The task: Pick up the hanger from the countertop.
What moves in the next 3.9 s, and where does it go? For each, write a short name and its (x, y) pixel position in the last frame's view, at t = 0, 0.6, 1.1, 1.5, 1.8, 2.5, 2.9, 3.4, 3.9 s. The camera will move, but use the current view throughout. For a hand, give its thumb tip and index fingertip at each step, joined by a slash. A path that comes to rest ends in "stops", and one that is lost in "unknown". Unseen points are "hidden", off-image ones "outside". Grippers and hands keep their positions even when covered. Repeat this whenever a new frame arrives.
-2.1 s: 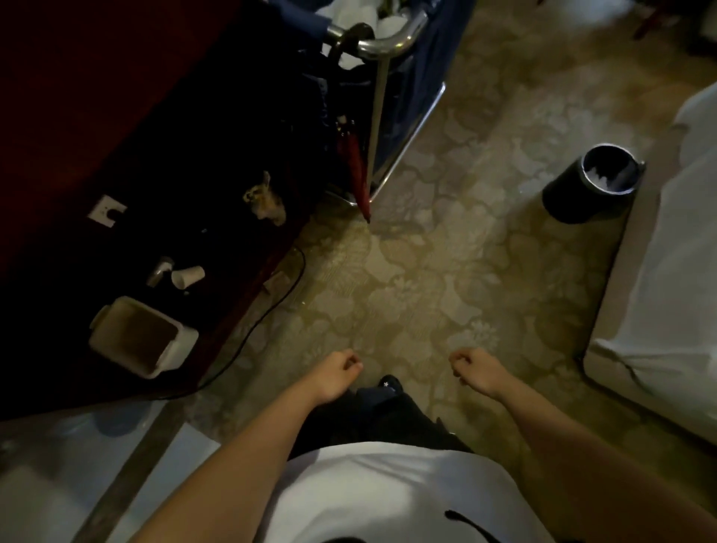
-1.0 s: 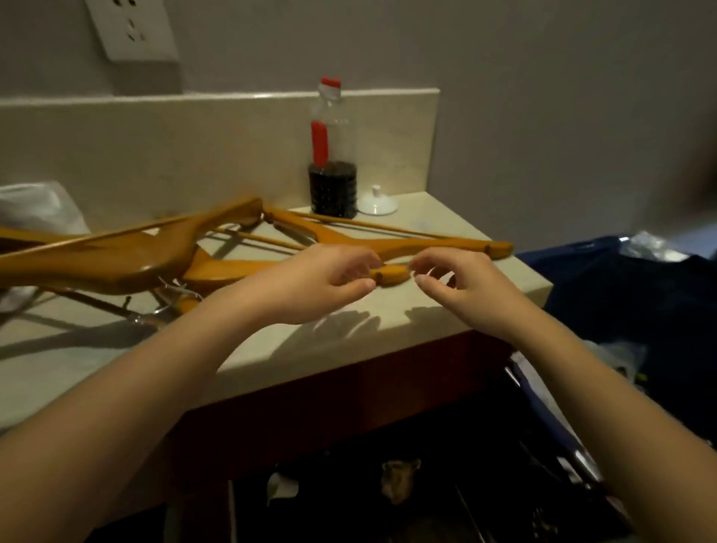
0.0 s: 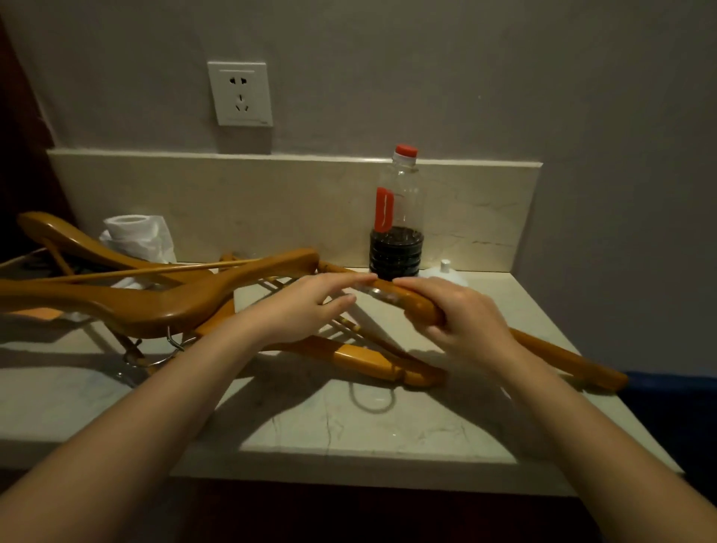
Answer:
slim wooden hanger: (426, 308) (400, 177) outside outside outside outside outside outside hidden
broad-shouldered wooden hanger: (162, 310) (162, 310) (162, 310) (162, 310) (151, 307) (166, 282) (162, 230) outside hidden
left hand: (360, 294)/(378, 272) (363, 213)/(384, 170) outside outside outside outside outside unknown
right hand: (402, 315)/(388, 272) (397, 214)/(407, 188) outside/(1, 108) (94, 183)/(52, 86) (206, 277)/(188, 253) (162, 305)/(163, 261) (127, 254)/(147, 229) outside unknown

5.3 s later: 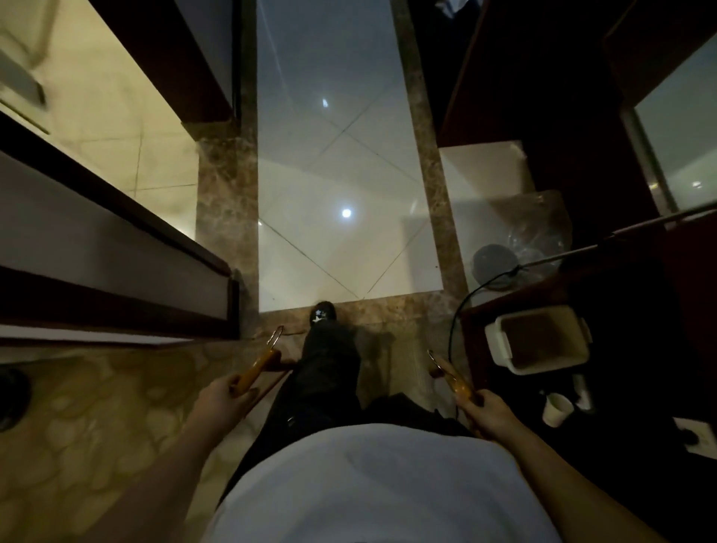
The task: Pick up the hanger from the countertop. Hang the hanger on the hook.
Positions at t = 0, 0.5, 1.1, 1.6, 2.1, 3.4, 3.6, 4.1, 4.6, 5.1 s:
slim wooden hanger: (263, 363) (243, 237) (239, 117) (259, 1) outside outside outside outside outside outside
broad-shouldered wooden hanger: (457, 384) (370, 226) (352, 102) (370, 41) outside outside outside outside outside outside
left hand: (256, 392)/(254, 389) (238, 259)/(237, 256) (232, 137)/(229, 138) (255, 23)/(255, 24) outside outside outside outside outside outside
right hand: (450, 396)/(459, 401) (355, 226)/(364, 234) (339, 93)/(352, 106) (358, 31)/(371, 51) outside outside outside outside outside outside

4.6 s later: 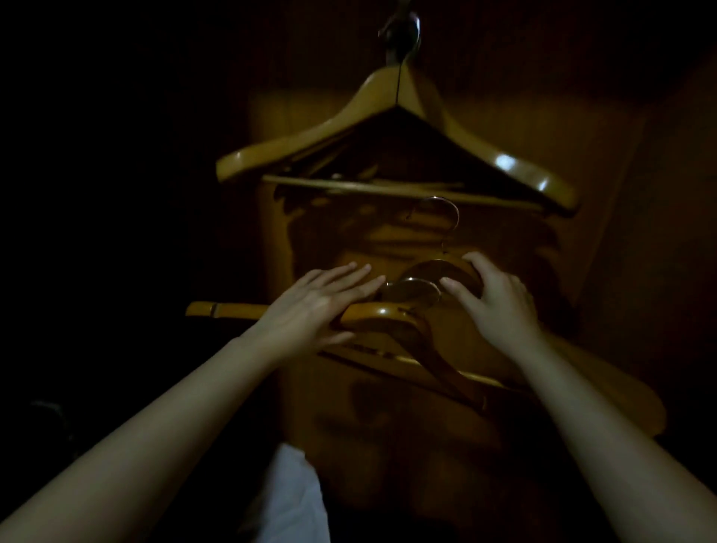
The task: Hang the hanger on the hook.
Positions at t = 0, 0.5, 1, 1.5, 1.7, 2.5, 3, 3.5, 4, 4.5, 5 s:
slim wooden hanger: (392, 319) (409, 132) (390, 95) (371, 140) (358, 139) (446, 35) (400, 65) (404, 70) (392, 67) (392, 67) hidden
broad-shouldered wooden hanger: (446, 272) (455, 77) (422, 77) (409, 91) (403, 88) hidden hidden hidden hidden hidden hidden
left hand: (360, 333)/(386, 270) (368, 162)/(390, 95) (357, 137)/(365, 117) (344, 172)/(344, 133) (330, 174)/(338, 144) (403, 84)/(395, 59) (371, 112)/(364, 80) (371, 120)/(348, 78) (394, 273)/(403, 224) outside outside
right hand: (439, 276)/(450, 262) (458, 75)/(474, 23) (421, 80)/outside (400, 104)/(408, 93) (419, 109)/(430, 70) (444, 83)/outside (406, 95)/(411, 20) (420, 112)/(437, 40) (439, 254)/(438, 231) outside unknown

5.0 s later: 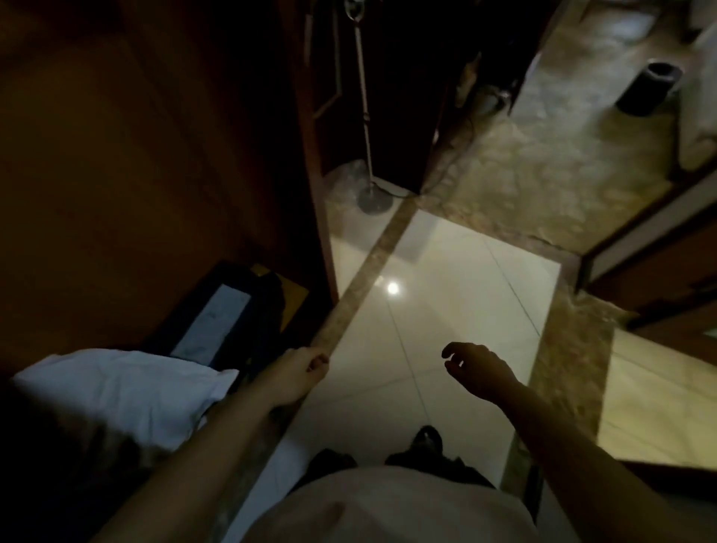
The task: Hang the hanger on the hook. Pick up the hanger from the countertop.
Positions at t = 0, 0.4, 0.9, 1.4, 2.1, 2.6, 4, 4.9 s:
left hand: (327, 365)/(329, 364) (388, 404)/(385, 408) (430, 335)/(423, 341) (425, 220)/(420, 229) (579, 149)/(572, 158) (521, 108)/(522, 110) outside outside
right hand: (445, 361)/(441, 355) (569, 444)/(562, 444) (575, 392)/(568, 396) (522, 198)/(515, 203) (649, 189)/(639, 197) (610, 109)/(602, 117) outside outside

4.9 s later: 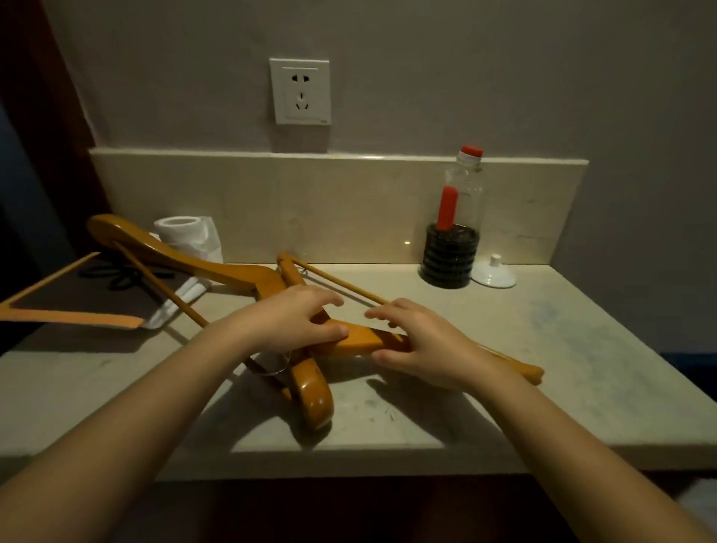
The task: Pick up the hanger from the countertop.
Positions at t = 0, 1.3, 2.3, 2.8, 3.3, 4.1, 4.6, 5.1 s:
broad-shouldered wooden hanger: (269, 286) (264, 285) (226, 233) (42, 279) hidden hidden hidden hidden
slim wooden hanger: (342, 338) (403, 230) (410, 230) (379, 214) hidden outside outside outside
left hand: (353, 327)/(354, 297) (296, 305)/(260, 307) (271, 276)/(243, 263) (120, 360)/(132, 363) unknown
right hand: (367, 349)/(357, 307) (409, 261)/(409, 260) (409, 253)/(413, 265) (369, 262)/(372, 277) outside outside outside outside

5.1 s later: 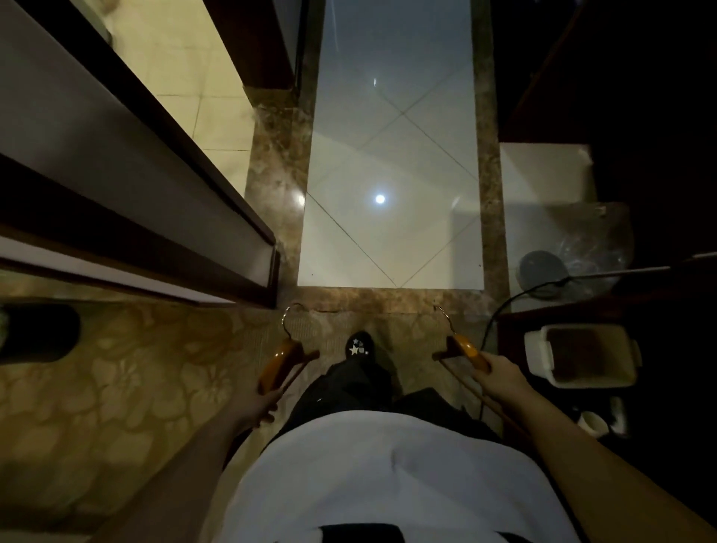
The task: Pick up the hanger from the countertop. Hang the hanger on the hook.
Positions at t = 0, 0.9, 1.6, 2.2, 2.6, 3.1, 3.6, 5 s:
broad-shouldered wooden hanger: (285, 357) (323, 182) (343, 27) outside outside outside outside outside
slim wooden hanger: (462, 347) (459, 144) (438, 18) outside outside outside outside outside
left hand: (281, 390)/(271, 381) (316, 200)/(313, 202) (335, 41)/(333, 45) outside outside outside outside outside
right hand: (464, 363)/(463, 370) (470, 158)/(462, 158) (448, 29)/(442, 32) outside outside outside outside outside

